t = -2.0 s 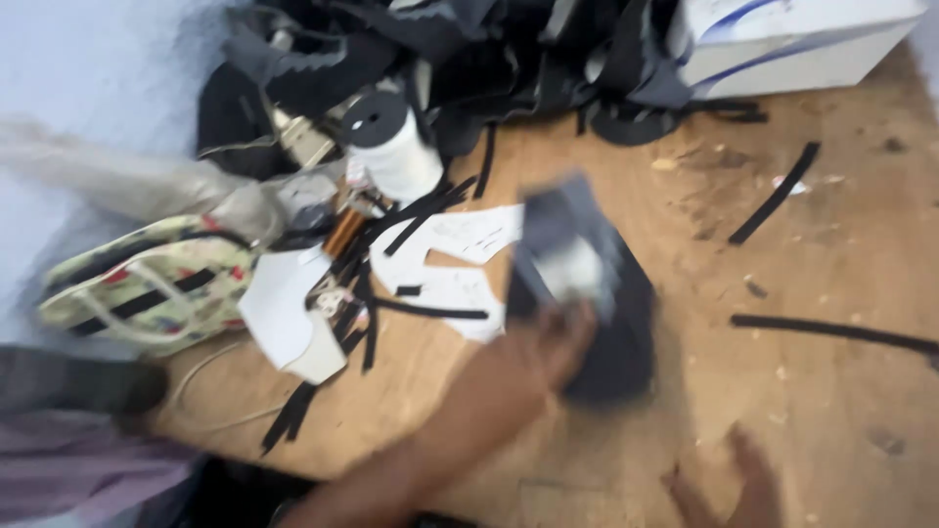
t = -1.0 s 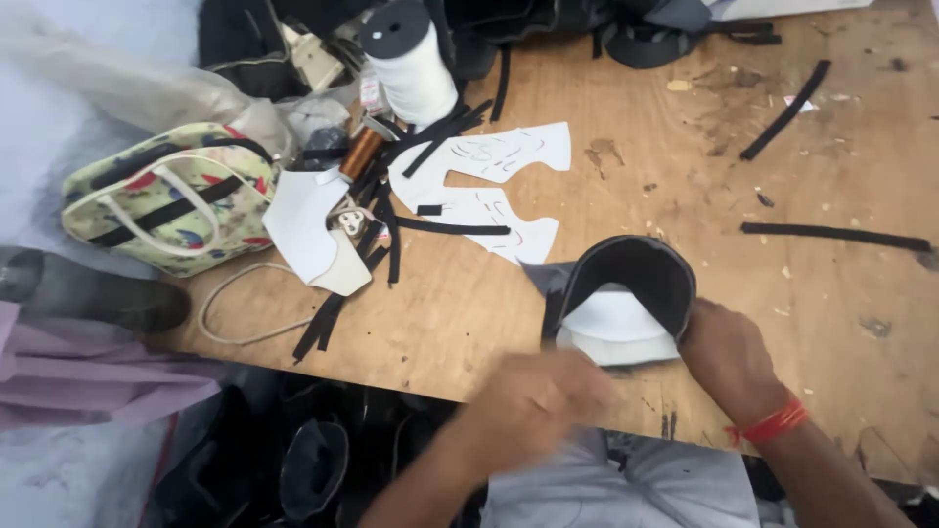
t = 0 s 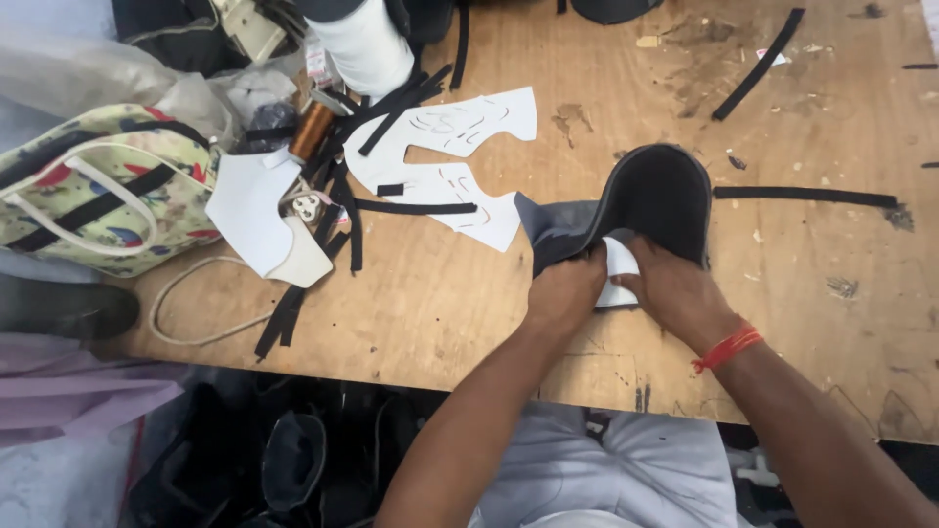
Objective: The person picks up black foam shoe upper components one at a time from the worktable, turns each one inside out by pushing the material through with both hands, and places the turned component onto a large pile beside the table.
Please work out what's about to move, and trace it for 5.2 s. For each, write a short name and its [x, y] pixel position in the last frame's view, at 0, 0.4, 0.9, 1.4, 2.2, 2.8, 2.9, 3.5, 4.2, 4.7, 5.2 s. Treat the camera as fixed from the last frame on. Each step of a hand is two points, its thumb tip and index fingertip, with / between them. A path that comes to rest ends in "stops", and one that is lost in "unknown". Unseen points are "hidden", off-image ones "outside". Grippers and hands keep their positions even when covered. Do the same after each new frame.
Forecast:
black and grey foam shoe upper: [628, 227] [622, 232] [596, 236] [647, 211] [642, 266] [653, 269] [660, 259] [623, 253] [624, 252] [622, 249] [621, 281]
left hand: [589, 274]/[594, 252] [586, 296]/[585, 268] [615, 293]/[605, 253] [619, 293]/[606, 256] [629, 289]/[634, 256] [631, 310]/[627, 287] [628, 308]/[627, 300] [584, 304]/[600, 290] [613, 276]/[606, 221] [611, 279]/[613, 271] [602, 325]/[611, 283]
right hand: [616, 279]/[626, 237] [615, 263]/[627, 249] [598, 256]/[603, 258] [611, 237]/[618, 230] [621, 304]/[627, 267] [632, 309]/[627, 295] [630, 310]/[627, 291] [629, 311]/[628, 258] [639, 305]/[629, 273] [639, 311]/[633, 281] [639, 321]/[625, 284]

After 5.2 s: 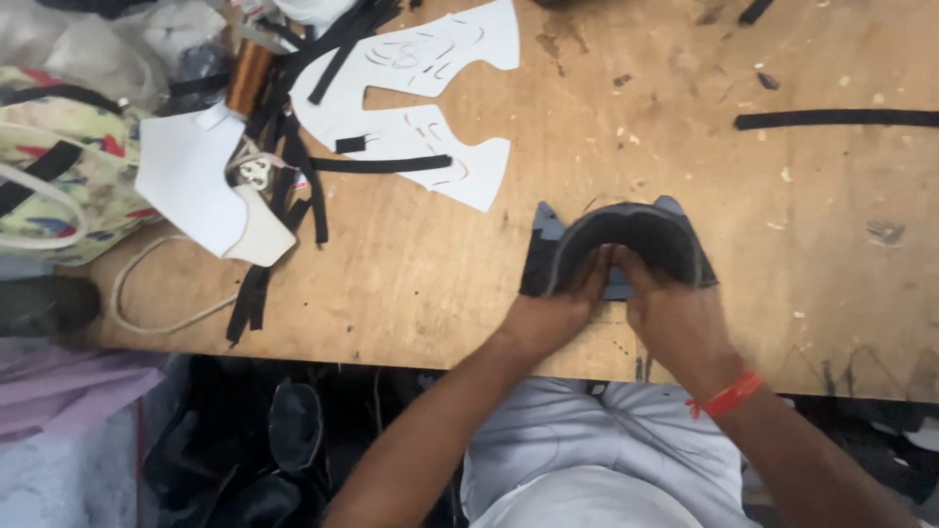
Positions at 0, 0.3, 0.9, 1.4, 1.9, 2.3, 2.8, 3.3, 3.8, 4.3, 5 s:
black and grey foam shoe upper: [616, 243] [615, 242] [601, 230] [630, 199] [631, 207] [619, 233] [623, 227] [629, 223] [641, 215] [546, 224] [555, 232]
left hand: [594, 293]/[604, 247] [593, 288]/[596, 241] [571, 271]/[596, 237] [587, 260]/[618, 222] [620, 284]/[607, 238] [601, 309]/[608, 279] [590, 321]/[610, 283] [584, 312]/[606, 277] [624, 319]/[633, 302] [550, 238]/[556, 211] [565, 240]/[570, 204]
right hand: [637, 290]/[621, 248] [640, 289]/[610, 247] [643, 296]/[626, 248] [649, 267]/[649, 212] [629, 281]/[634, 218] [625, 306]/[618, 243] [644, 268]/[625, 238] [661, 268]/[644, 248] [565, 298]/[593, 232] [573, 295]/[580, 246] [609, 262]/[600, 249]

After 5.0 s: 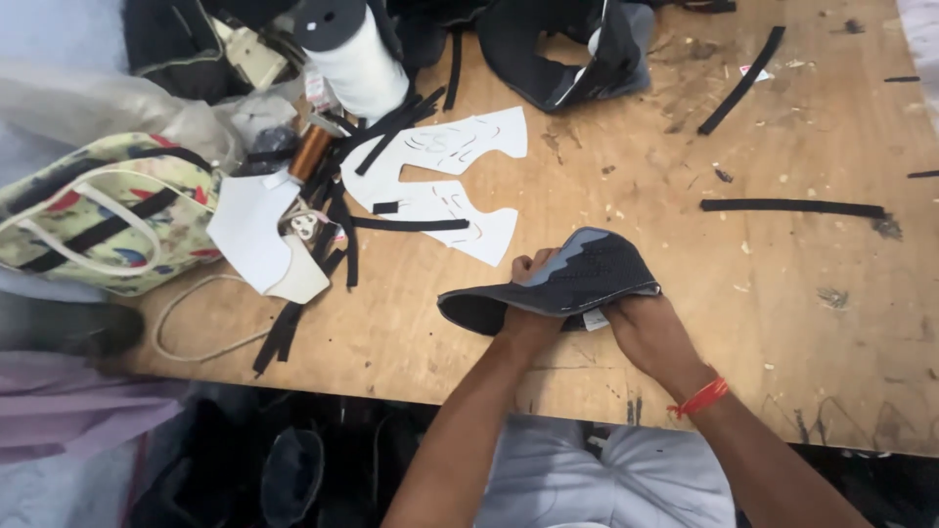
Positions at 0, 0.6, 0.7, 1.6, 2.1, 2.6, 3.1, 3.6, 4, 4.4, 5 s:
black and grey foam shoe upper: [565, 283] [571, 274] [569, 270] [565, 293] [577, 308] [545, 302] [582, 280] [601, 294] [606, 290] [606, 281] [598, 293]
left hand: [573, 291]/[578, 261] [587, 280]/[592, 248] [585, 274]/[591, 241] [574, 308]/[561, 268] [600, 351]/[596, 301] [589, 353]/[603, 311] [579, 348]/[574, 291] [565, 324]/[569, 287] [558, 313]/[569, 284] [565, 322]/[569, 294] [563, 346]/[558, 308]
right hand: [611, 309]/[603, 299] [609, 304]/[600, 283] [605, 300]/[598, 285] [586, 344]/[587, 312] [576, 328]/[556, 294] [599, 275]/[579, 229] [576, 346]/[558, 335] [591, 308]/[577, 285] [590, 298]/[582, 267] [597, 277]/[583, 253] [606, 311]/[599, 297]

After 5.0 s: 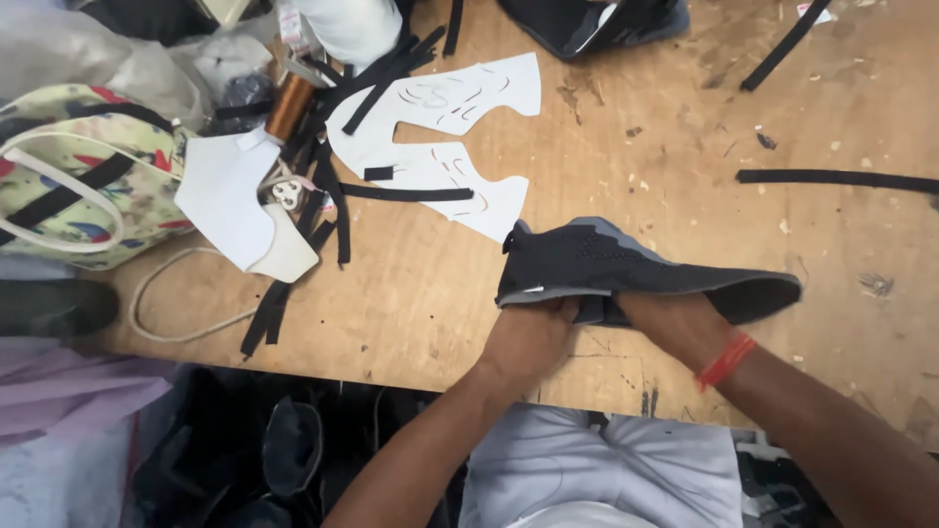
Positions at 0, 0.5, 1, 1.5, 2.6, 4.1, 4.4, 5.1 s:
black and grey foam shoe upper: [619, 273] [623, 288] [643, 281] [602, 261] [676, 259] hidden hidden hidden
black and grey foam shoe upper: [594, 23] [594, 23] [594, 23] [594, 23] [594, 23] outside [718, 149] [667, 467]
left hand: [579, 331]/[573, 288] [615, 360]/[600, 299] [613, 400]/[614, 326] [639, 335]/[622, 277] [667, 502]/[684, 420] [682, 33]/[654, 2] [638, 246]/[668, 175] [571, 460]/[584, 381]
right hand: [628, 293]/[619, 276] [643, 352]/[603, 326] [622, 310]/[612, 288] [521, 315]/[535, 269] [713, 391]/[701, 353] unknown

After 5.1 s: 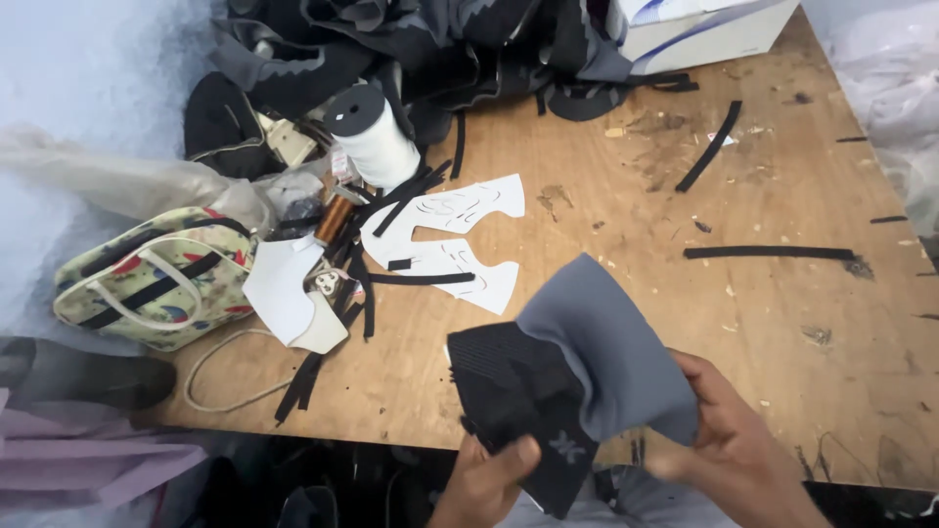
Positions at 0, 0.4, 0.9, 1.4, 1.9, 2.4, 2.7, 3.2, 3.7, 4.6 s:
black and grey foam shoe upper: [565, 381] [355, 287] [561, 290] [588, 285] [595, 278] [590, 260] [594, 273] [592, 295] [628, 289] [584, 308]
left hand: [527, 437]/[539, 383] [394, 327]/[397, 291] [574, 361]/[562, 314] [571, 342]/[571, 330] [593, 349]/[589, 313] [598, 341]/[584, 306] [603, 345]/[592, 318] [604, 328]/[601, 301] [616, 351]/[611, 337] [568, 376]/[574, 354]
right hand: [685, 434]/[649, 364] [744, 410]/[743, 390] [608, 323]/[587, 295] [595, 333]/[599, 310] [593, 328]/[601, 325] [586, 299]/[601, 300] [606, 318]/[622, 318] [599, 325]/[586, 320] [620, 339]/[612, 328] [616, 356]/[602, 336]

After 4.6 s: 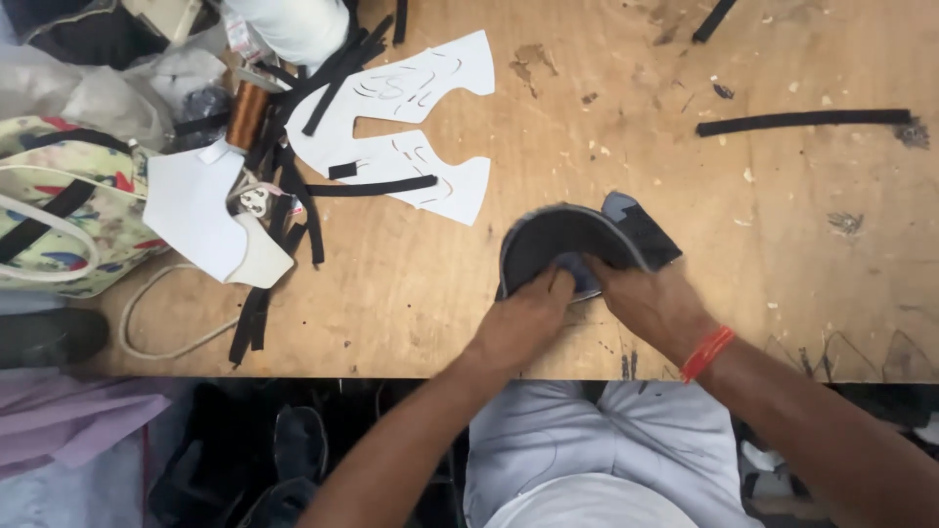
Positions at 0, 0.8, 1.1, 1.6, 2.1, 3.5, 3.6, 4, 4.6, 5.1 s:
black and grey foam shoe upper: [584, 246] [596, 215] [609, 254] [609, 236] [631, 228] [546, 242] [542, 243] [549, 237] [548, 245] [541, 260]
left hand: [560, 305]/[567, 279] [571, 266]/[585, 237] [588, 297]/[588, 257] [560, 307]/[578, 273] [600, 317]/[611, 293] [553, 251]/[567, 226] [556, 248]/[566, 223] [562, 247]/[576, 218] [559, 263]/[563, 223] [550, 291]/[554, 252]
right hand: [615, 276]/[599, 251] [618, 273]/[604, 236] [617, 292]/[593, 251] [623, 257]/[606, 244] [613, 253]/[609, 228] [592, 273]/[585, 254] [593, 265]/[586, 247] [591, 270]/[586, 259] [577, 299]/[583, 275] [565, 335]/[570, 275]

